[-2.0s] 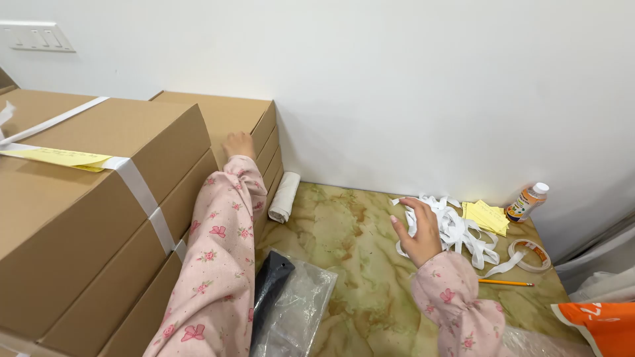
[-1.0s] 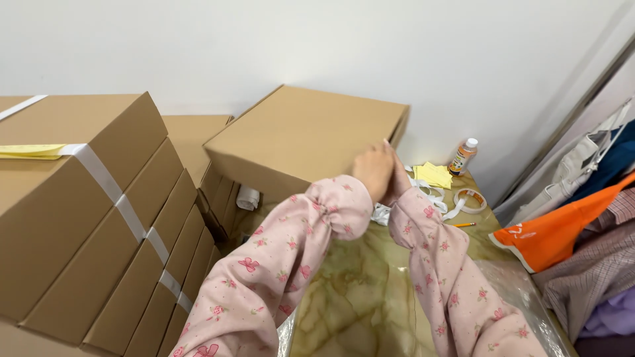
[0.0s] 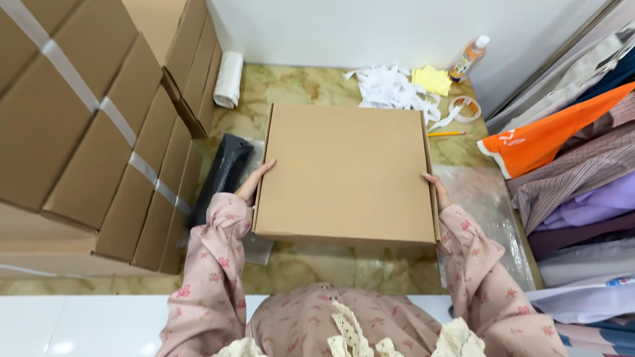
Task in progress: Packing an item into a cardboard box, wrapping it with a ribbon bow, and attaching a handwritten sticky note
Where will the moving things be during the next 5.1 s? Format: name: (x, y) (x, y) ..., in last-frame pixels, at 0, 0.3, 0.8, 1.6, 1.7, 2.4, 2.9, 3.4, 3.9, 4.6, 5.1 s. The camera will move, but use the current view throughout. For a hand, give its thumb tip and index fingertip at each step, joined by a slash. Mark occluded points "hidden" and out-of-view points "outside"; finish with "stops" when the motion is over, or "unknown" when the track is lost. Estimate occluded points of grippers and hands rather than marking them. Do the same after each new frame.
brown cardboard mailer box: (345, 173) (342, 177) (371, 184) (347, 139) (345, 136) (345, 148) (352, 149) (352, 97) (348, 86) (348, 94) (348, 94)
left hand: (282, 154)/(278, 162) (274, 157)/(276, 171) (300, 152)/(299, 173) (276, 138)/(276, 161) (275, 140)/(273, 161) (283, 158)/(274, 164) (285, 155)/(269, 139) (276, 46)/(273, 58) (290, 41)/(286, 49) (237, 172)/(207, 166) (244, 180)/(210, 177)
right hand: (426, 171)/(415, 176) (431, 185)/(417, 191) (469, 187)/(457, 192) (423, 145)/(414, 148) (423, 144)/(413, 161) (414, 188)/(421, 214) (479, 117)/(439, 142) (481, 67)/(454, 69) (442, 70)/(429, 71) (379, 129)/(368, 128) (342, 162)/(336, 165)

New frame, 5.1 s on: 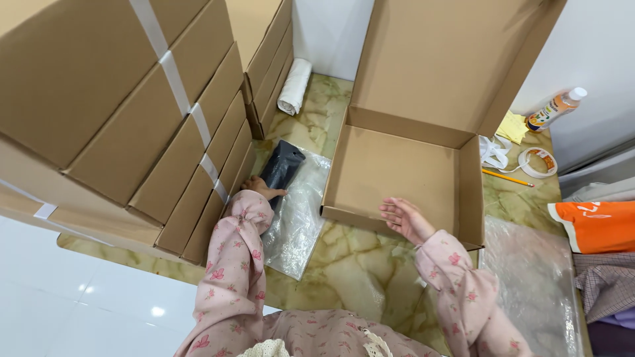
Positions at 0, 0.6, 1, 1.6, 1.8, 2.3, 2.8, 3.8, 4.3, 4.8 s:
brown cardboard mailer box: (415, 134) (415, 134) (415, 134) (415, 134) (415, 134) (413, 122) (403, 127) (384, 190) (378, 192) (378, 196)
black item in clear plastic bag: (288, 196) (286, 151) (375, 173) (401, 166) (403, 165) (393, 166) (393, 166) hidden hidden hidden
left hand: (288, 192)/(257, 182) (287, 149)/(268, 133) (375, 158)/(352, 141) (399, 165)/(409, 142) (403, 159)/(408, 136) (358, 95)/(339, 96) (334, 110)/(327, 119) (318, 172)/(317, 157) (299, 198)/(295, 186) (297, 197)/(287, 200)
right hand: (393, 200)/(385, 200) (391, 204)/(387, 204) (416, 182)/(396, 182) (403, 190)/(397, 192) (402, 194)/(395, 201) (458, 210)/(478, 199) (453, 214)/(460, 200) (452, 215)/(465, 193) (450, 227)/(466, 208) (445, 225)/(459, 217)

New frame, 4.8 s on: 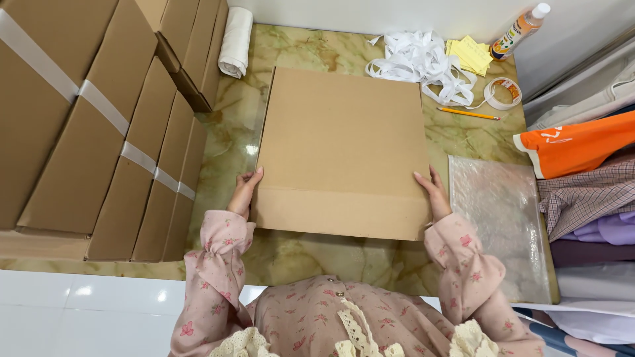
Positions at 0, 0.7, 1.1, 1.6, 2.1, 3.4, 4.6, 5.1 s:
brown cardboard mailer box: (343, 154) (340, 155) (337, 151) (340, 147) (343, 142) (337, 138) stops
white ribbon: hidden hidden hidden hidden hidden hidden (354, 109) (353, 142)
left hand: (261, 168)/(252, 173) (261, 171)/(248, 185) (261, 170)/(250, 186) (260, 172)/(251, 187) (253, 179)/(250, 174) (347, 103)/(337, 87) (358, 109)/(358, 116) (357, 150)/(355, 161)
right hand: (412, 173)/(426, 161) (405, 188)/(418, 198) (399, 188)/(422, 202) (400, 193)/(423, 192) (322, 209)/(306, 172) (409, 115)/(412, 110) (344, 145)/(339, 144) (371, 108)/(357, 109)

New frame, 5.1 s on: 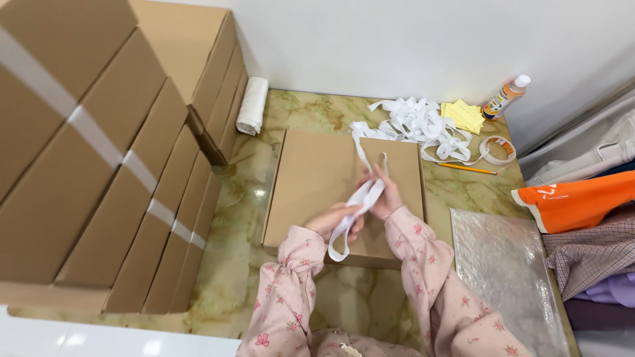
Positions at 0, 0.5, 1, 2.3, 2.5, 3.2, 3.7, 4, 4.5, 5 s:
white ribbon: (359, 198) (335, 214) (338, 204) (369, 213) (369, 213) (349, 208) (352, 204) (357, 196) (350, 212) (354, 201)
left hand: (363, 207)/(361, 217) (289, 176)/(289, 175) (352, 189)/(361, 200) (384, 205)/(383, 210) (385, 223)/(380, 224) (343, 210)/(336, 199) (344, 213)/(337, 197) (358, 195)/(339, 188) (344, 195)/(344, 197) (333, 176)/(336, 180)
right hand: (375, 166)/(362, 166) (412, 185)/(405, 179) (363, 223)/(355, 229) (381, 197)/(373, 195) (377, 200)/(370, 198) (427, 191)/(440, 174) (433, 170)/(437, 171) (367, 212)/(367, 206) (361, 217)/(365, 192) (398, 174)/(352, 187)

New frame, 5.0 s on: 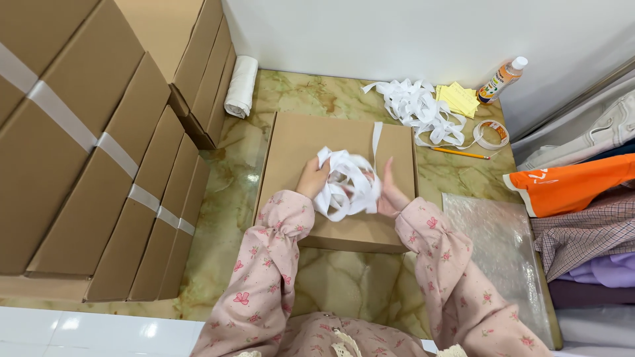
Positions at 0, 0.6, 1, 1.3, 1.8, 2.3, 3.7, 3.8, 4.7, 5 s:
white ribbon: (347, 183) (373, 171) (382, 159) (386, 163) (450, 143) (494, 73) (455, 95) (454, 102) (463, 100) (463, 100)
tangled pile of white ribbons: (417, 108) (417, 108) (417, 108) (417, 108) (417, 108) (418, 97) (407, 96) (409, 99) (406, 104) (408, 97)
left hand: (327, 159)/(329, 163) (371, 164)/(366, 166) (358, 148)/(359, 150) (361, 147)/(364, 150) (386, 127)/(385, 128) (416, 127)/(403, 107) (405, 101)/(397, 107) (412, 106)/(399, 105) (398, 124)/(398, 123) (395, 122)/(395, 122)
right hand: (392, 155)/(346, 170) (364, 167)/(372, 158) (386, 161)/(398, 150) (394, 167)/(405, 155) (459, 141)/(481, 137) (509, 79)/(520, 66) (460, 118)/(459, 105) (448, 131)/(457, 106) (425, 127)/(428, 130) (432, 93)/(434, 95)

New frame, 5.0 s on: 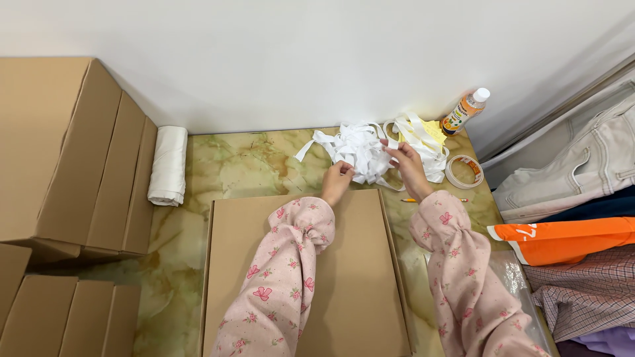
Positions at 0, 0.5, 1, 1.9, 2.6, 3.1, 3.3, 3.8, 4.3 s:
white ribbon: hidden (381, 152) (396, 172) (382, 182) (384, 177) (386, 171) (362, 211) (351, 203) (344, 241)
left hand: (352, 171)/(352, 170) (382, 158)/(372, 149) (372, 143)/(378, 152) (358, 158)/(357, 157) (351, 168)/(352, 165) (347, 160)/(362, 174) (369, 166)/(382, 176) (330, 210)/(355, 216) (343, 214)/(354, 216)
right hand: (384, 148)/(388, 149) (389, 132)/(388, 129) (400, 154)/(407, 124) (410, 176)/(403, 167) (363, 154)/(358, 144) (407, 158)/(393, 148) (361, 215)/(355, 217) (390, 171)/(385, 164) (373, 191)/(366, 185)

